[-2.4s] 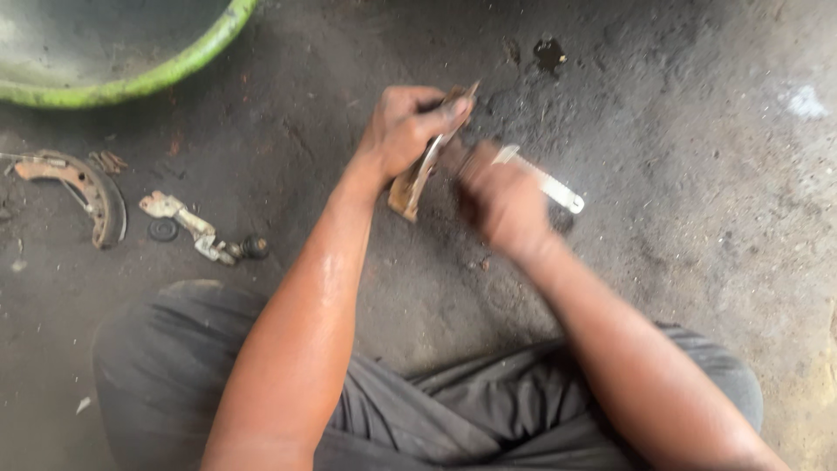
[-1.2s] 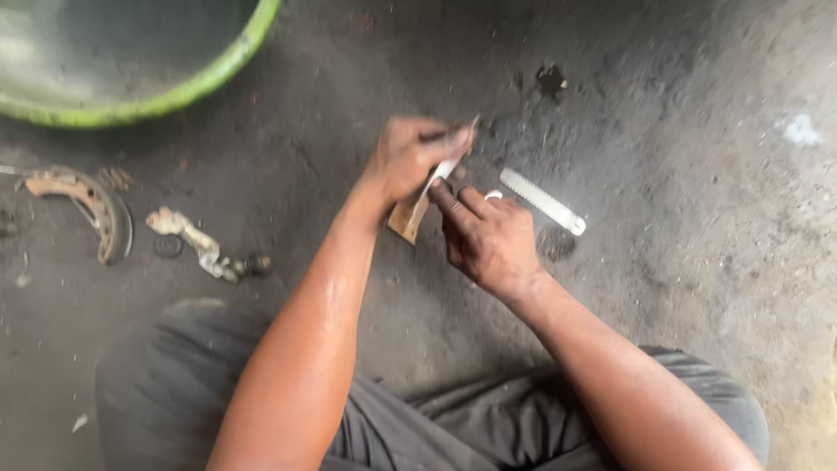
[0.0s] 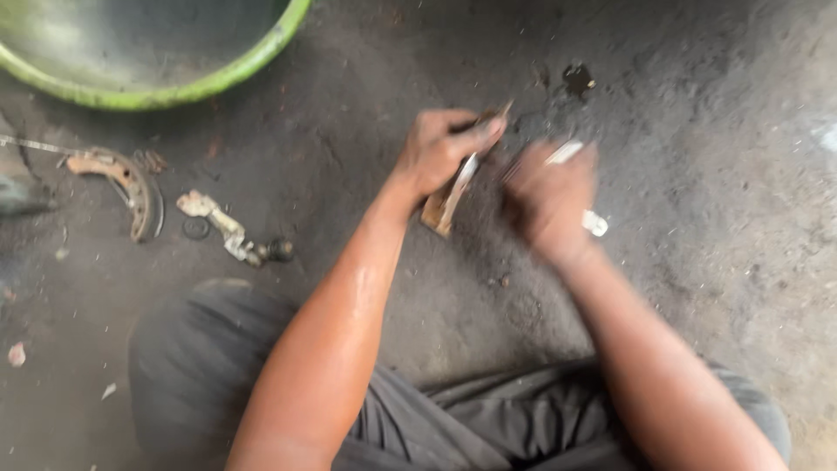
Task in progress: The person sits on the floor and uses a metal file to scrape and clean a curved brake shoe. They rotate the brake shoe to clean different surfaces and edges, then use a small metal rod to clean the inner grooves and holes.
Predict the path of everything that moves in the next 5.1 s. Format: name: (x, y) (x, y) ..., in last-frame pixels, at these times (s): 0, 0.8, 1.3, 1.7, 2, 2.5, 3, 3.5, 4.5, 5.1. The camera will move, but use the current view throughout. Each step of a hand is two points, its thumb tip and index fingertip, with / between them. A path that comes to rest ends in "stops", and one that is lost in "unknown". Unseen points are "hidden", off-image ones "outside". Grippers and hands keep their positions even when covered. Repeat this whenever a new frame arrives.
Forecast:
rusty curved brake shoe: (462, 177) (459, 155) (454, 169) (456, 165) (458, 148) (455, 152) (451, 157) (454, 152) (453, 140) (459, 158)
left hand: (497, 120)/(496, 127) (494, 107)/(499, 111) (493, 109)/(493, 117) (492, 114)/(495, 121) (492, 101)/(499, 92) (489, 98)/(493, 92) (489, 95)/(495, 86) (498, 79)/(500, 81) (467, 80)/(485, 77) (502, 115)/(501, 109)
right hand: (498, 188)/(481, 170) (504, 188)/(482, 165) (489, 204)/(460, 174) (491, 193)/(470, 176) (487, 199)/(462, 171) (480, 208)/(451, 182) (466, 205)/(439, 184) (475, 198)/(448, 183) (465, 209)/(430, 192) (467, 187)/(457, 171)

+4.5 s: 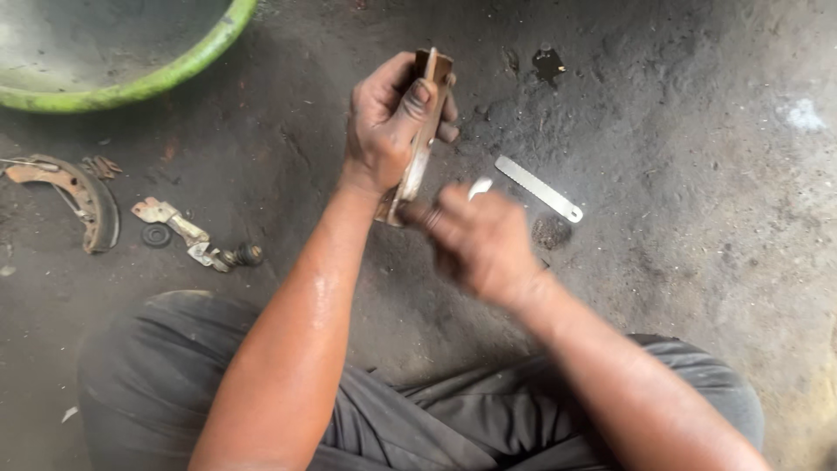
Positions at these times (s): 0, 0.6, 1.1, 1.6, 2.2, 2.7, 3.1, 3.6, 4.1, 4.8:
rusty curved brake shoe: (420, 141) (427, 159) (428, 142) (425, 156) (430, 137) (431, 145) (432, 151) (430, 155) (425, 138) (434, 147)
flat serrated metal file blade: (539, 188) (539, 188) (539, 188) (539, 188) (527, 177) (478, 146) (444, 173) (435, 188) (480, 152) (553, 94)
left hand: (428, 79)/(449, 75) (467, 113)/(467, 107) (456, 99)/(461, 100) (454, 108)/(460, 110) (437, 86)/(449, 66) (445, 95)/(453, 85) (458, 102)/(462, 83) (466, 114)/(465, 88) (436, 85)/(447, 59) (458, 102)/(461, 72)
right hand: (439, 211)/(401, 195) (439, 188)/(426, 172) (459, 188)/(439, 170) (449, 217)/(427, 193) (521, 176)/(534, 163) (488, 152)/(487, 140) (450, 178)/(459, 167) (441, 191)/(446, 182) (423, 228)/(423, 213) (553, 122)/(521, 145)

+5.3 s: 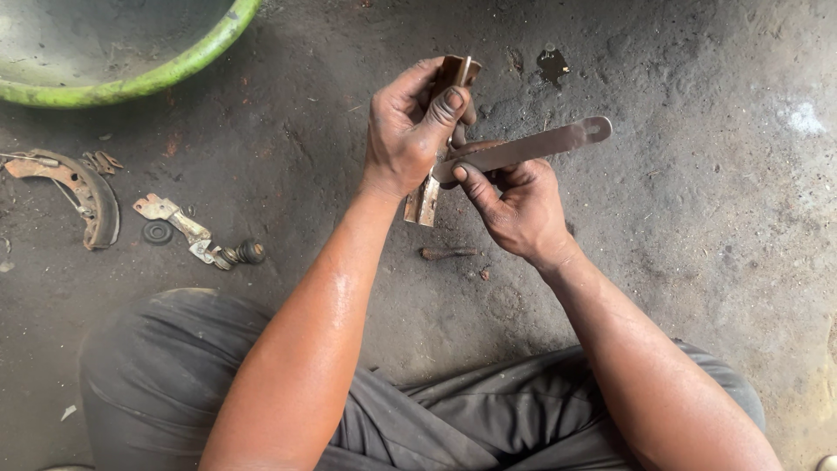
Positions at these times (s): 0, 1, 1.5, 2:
flat serrated metal file blade: (523, 149) (526, 142) (528, 136) (523, 179)
left hand: (465, 96)/(471, 75) (478, 100)/(477, 76) (479, 103)/(476, 79) (457, 94)/(458, 61)
right hand: (460, 176)/(459, 160) (464, 172)/(461, 160) (468, 167)/(462, 157) (453, 178)/(467, 177)

